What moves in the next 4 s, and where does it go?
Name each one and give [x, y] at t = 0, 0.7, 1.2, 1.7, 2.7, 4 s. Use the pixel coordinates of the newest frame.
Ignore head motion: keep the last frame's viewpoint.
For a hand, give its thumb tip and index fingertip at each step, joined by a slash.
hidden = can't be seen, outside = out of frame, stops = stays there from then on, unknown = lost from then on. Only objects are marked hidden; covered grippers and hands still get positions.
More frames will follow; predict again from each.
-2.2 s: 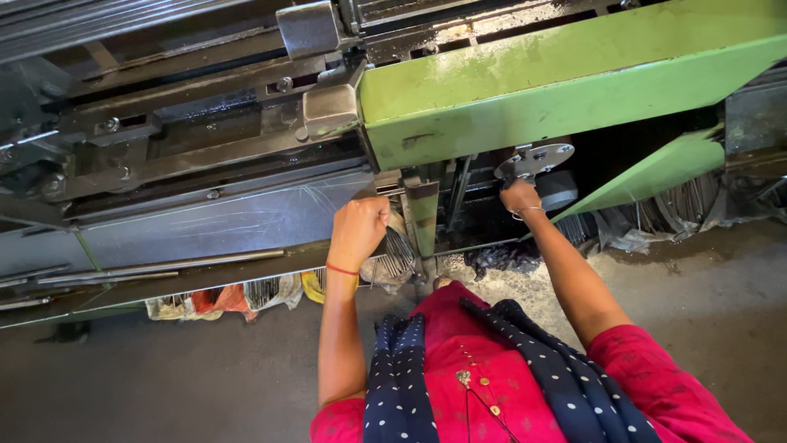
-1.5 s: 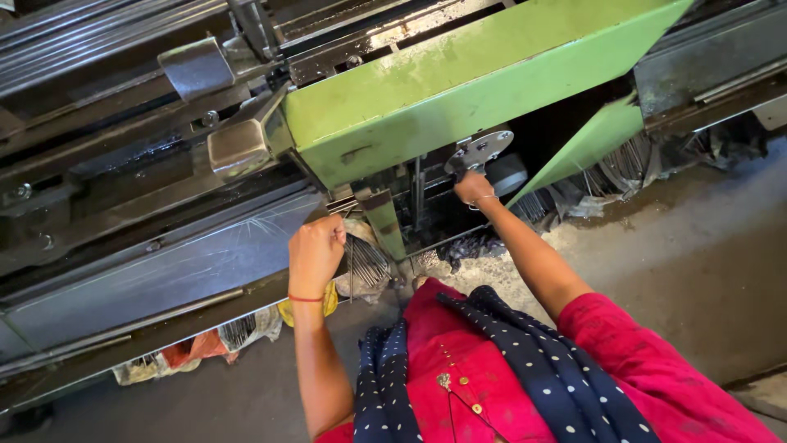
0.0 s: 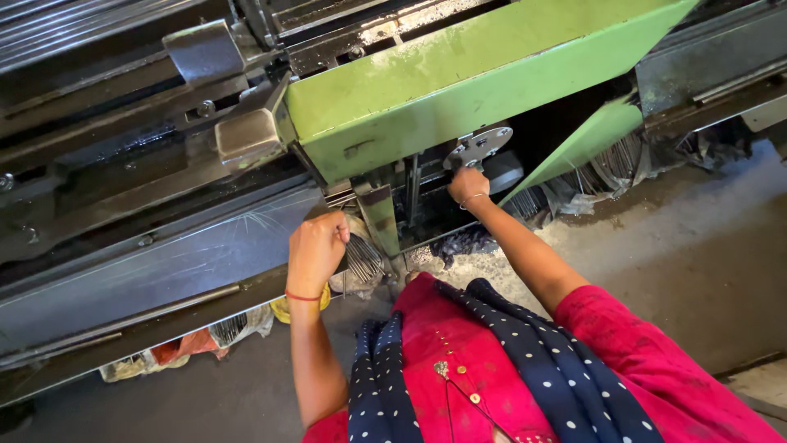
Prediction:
left hand: [335, 232]/[342, 234] [349, 221]/[350, 226] [346, 224]/[347, 229] [346, 226]/[347, 235] [342, 226]/[343, 233] [328, 221]/[337, 220]
right hand: [456, 180]/[460, 180] [456, 178]/[468, 176] [454, 178]/[463, 172] [457, 176]/[466, 174] [453, 176]/[457, 176] [467, 163]/[456, 169]

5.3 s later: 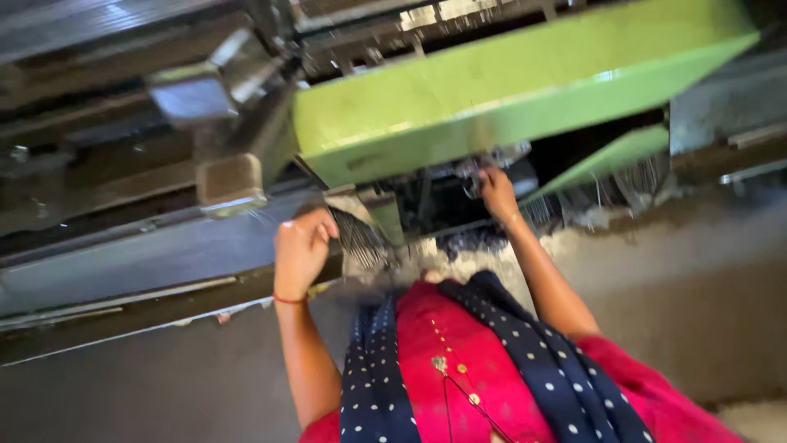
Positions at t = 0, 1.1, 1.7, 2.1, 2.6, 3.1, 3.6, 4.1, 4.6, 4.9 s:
left hand: [319, 232]/[332, 230] [326, 231]/[335, 230] [370, 238]/[372, 234] [402, 260]/[423, 252] [405, 251]/[407, 244] [411, 240]/[410, 240] [410, 256]/[412, 254] [403, 261]/[408, 254] stops
right hand: [481, 171]/[480, 172] [487, 174]/[486, 177] [487, 176]/[485, 175] [483, 176]/[480, 177] [485, 176]/[483, 184] [486, 180]/[483, 190] [483, 177]/[480, 186] stops

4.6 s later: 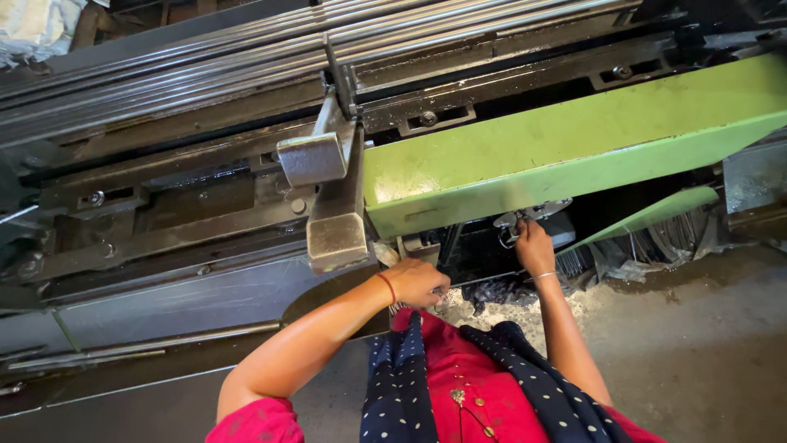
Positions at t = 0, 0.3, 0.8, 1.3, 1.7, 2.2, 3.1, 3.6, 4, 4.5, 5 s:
left hand: [437, 302]/[441, 293] [440, 306]/[443, 293] [437, 307]/[442, 294] [444, 303]/[443, 291] [462, 282]/[460, 279] [464, 273]/[465, 269] [469, 260]/[476, 252] [462, 259]/[474, 257] [346, 276]/[326, 276] [331, 358]/[305, 369] [372, 306]/[364, 329]
right hand: [522, 222]/[520, 225] [522, 221]/[519, 227] [518, 223]/[515, 232] [521, 228]/[522, 225] [517, 233]/[511, 227] [512, 233]/[516, 234] [506, 227]/[510, 229] [509, 228]/[514, 229] [508, 223]/[513, 223] [514, 223]/[517, 225] [509, 240]/[519, 238]

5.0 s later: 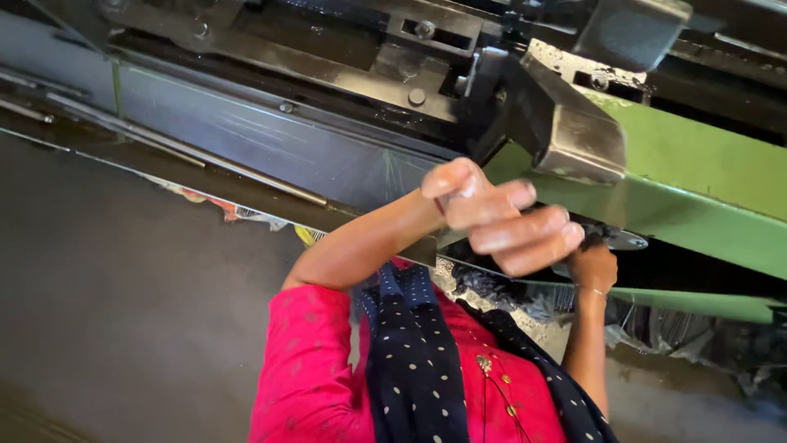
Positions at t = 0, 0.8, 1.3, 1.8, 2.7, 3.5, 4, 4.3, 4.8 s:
left hand: [608, 233]/[610, 253] [579, 275]/[584, 270] [560, 272]/[575, 268] [560, 271]/[554, 261] [554, 272]/[548, 263] [552, 282]/[547, 271] stops

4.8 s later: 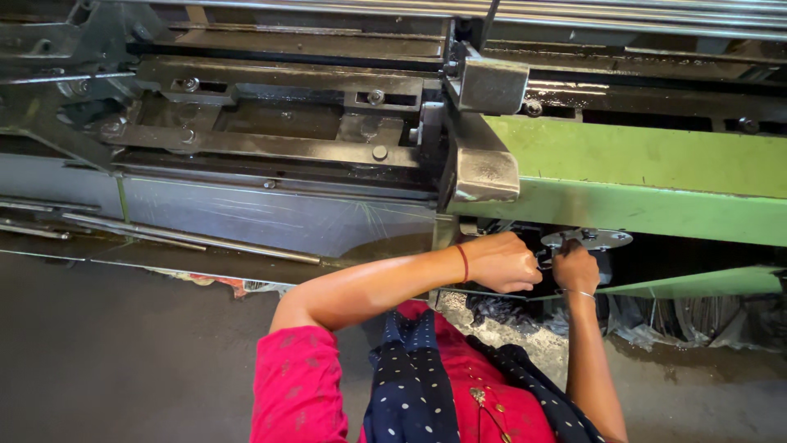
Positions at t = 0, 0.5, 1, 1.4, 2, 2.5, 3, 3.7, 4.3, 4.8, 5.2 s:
short thin metal rod: hidden hidden hidden hidden hidden hidden hidden hidden [562, 253] [559, 255] [639, 239]
left hand: [528, 289]/[521, 280] [529, 290]/[521, 279] [528, 291]/[522, 281] [526, 291]/[517, 281] [523, 288]/[516, 279] [525, 278]/[525, 274] [528, 273]/[536, 267] [526, 259]/[528, 255] [527, 266]/[528, 263] stops
right hand: [564, 250]/[565, 248] [565, 250]/[566, 246] [554, 254]/[558, 248] [554, 254]/[558, 249] [554, 254]/[556, 248] [553, 256]/[556, 251] [554, 257]/[563, 264] [559, 261]/[568, 264] [559, 251]/[554, 241] [555, 254]/[553, 245] [646, 251]/[637, 236]

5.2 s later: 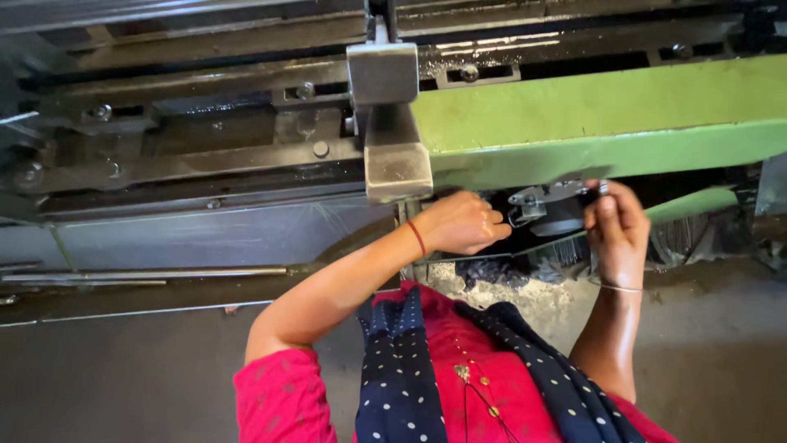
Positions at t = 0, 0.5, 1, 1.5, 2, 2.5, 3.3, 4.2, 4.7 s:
short thin metal rod: [596, 190] [576, 201] [557, 211] [538, 214] [535, 213] [533, 201] [536, 209] hidden hidden
left hand: [496, 238]/[491, 233] [494, 234]/[497, 229] [498, 229]/[501, 223] [499, 229]/[517, 222] [501, 230]/[503, 224] [501, 231]/[502, 224] [498, 232]/[498, 226] [495, 236]/[495, 231] [496, 235]/[494, 231]
right hand: [604, 201]/[594, 187] [679, 241]/[669, 236] [559, 219]/[558, 211] [535, 221]/[527, 209] [522, 222]/[522, 226] [526, 219]/[522, 207] [531, 206]/[525, 205] [522, 202]/[519, 208] [524, 204]/[517, 213]

